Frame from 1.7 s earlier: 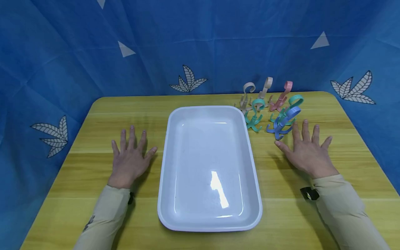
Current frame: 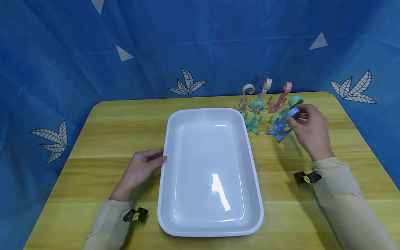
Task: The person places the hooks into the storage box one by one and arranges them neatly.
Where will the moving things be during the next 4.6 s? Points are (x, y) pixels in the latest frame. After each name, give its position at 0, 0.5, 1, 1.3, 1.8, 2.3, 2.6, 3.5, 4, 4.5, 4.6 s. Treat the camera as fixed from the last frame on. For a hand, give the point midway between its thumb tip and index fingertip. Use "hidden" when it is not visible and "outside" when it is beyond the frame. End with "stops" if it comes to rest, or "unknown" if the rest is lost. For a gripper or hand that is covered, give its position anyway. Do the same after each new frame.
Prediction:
blue plastic hook: (283, 125) (284, 125) (273, 124) (256, 124) (233, 121) (220, 120) (212, 122) (198, 128) (190, 130) stops
right hand: (293, 111) (295, 108) (278, 114) (261, 114) (236, 106) (219, 107) (210, 110) (193, 117) (186, 120) (188, 115) (191, 115)

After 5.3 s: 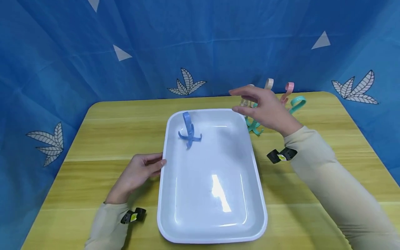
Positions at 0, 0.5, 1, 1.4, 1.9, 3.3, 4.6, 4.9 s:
green plastic hook: (254, 126) (254, 126) (254, 126) (256, 118) (256, 118) (264, 117) (239, 123) (230, 127)
right hand: (231, 102) (256, 99) (259, 101) (259, 103) (261, 104) (272, 100) (242, 108) (235, 111)

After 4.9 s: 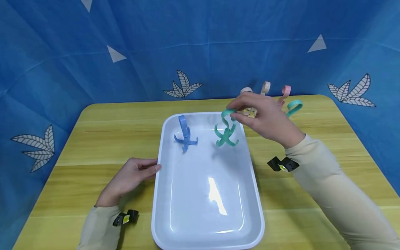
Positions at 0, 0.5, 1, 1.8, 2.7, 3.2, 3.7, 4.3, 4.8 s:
green plastic hook: (227, 130) (220, 130) (217, 131) (218, 135) stops
green plastic hook: (290, 111) (290, 111) (290, 111) (290, 111) (290, 111) (290, 111) (290, 111) (282, 118) (285, 117)
right hand: (231, 113) (223, 116) (219, 117) (226, 113) (270, 104) (290, 99) (295, 100) stops

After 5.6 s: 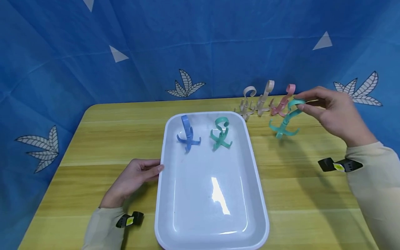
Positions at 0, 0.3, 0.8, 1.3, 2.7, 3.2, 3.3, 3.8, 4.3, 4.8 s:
green plastic hook: (287, 120) (283, 123) (276, 126) (266, 131) (229, 143) (223, 148) (223, 148) (213, 150) (205, 153) (198, 157)
right hand: (297, 103) (294, 104) (287, 108) (278, 115) (235, 129) (225, 134) (223, 136) (212, 138) (202, 143) (194, 147)

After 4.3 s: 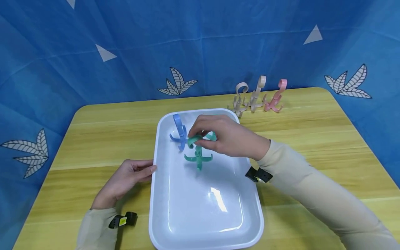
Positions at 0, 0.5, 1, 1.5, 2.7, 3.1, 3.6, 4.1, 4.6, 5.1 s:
green plastic hook: (198, 152) (191, 156) (187, 159) stops
right hand: (194, 143) (186, 146) (181, 146) (192, 136) (231, 104) (237, 96) (241, 84) (236, 85) (238, 87) (240, 89)

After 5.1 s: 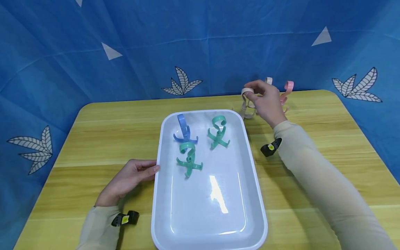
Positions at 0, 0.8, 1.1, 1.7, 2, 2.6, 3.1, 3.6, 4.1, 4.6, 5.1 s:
beige plastic hook: (245, 105) (253, 108) (257, 110) (262, 112) (265, 115) (272, 121) (273, 128) (274, 133) (272, 137) (264, 141) (250, 141)
right hand: (246, 90) (256, 89) (259, 90) (267, 92) (270, 95) (277, 100) (281, 107) (282, 111) (278, 116) (268, 119) (254, 121)

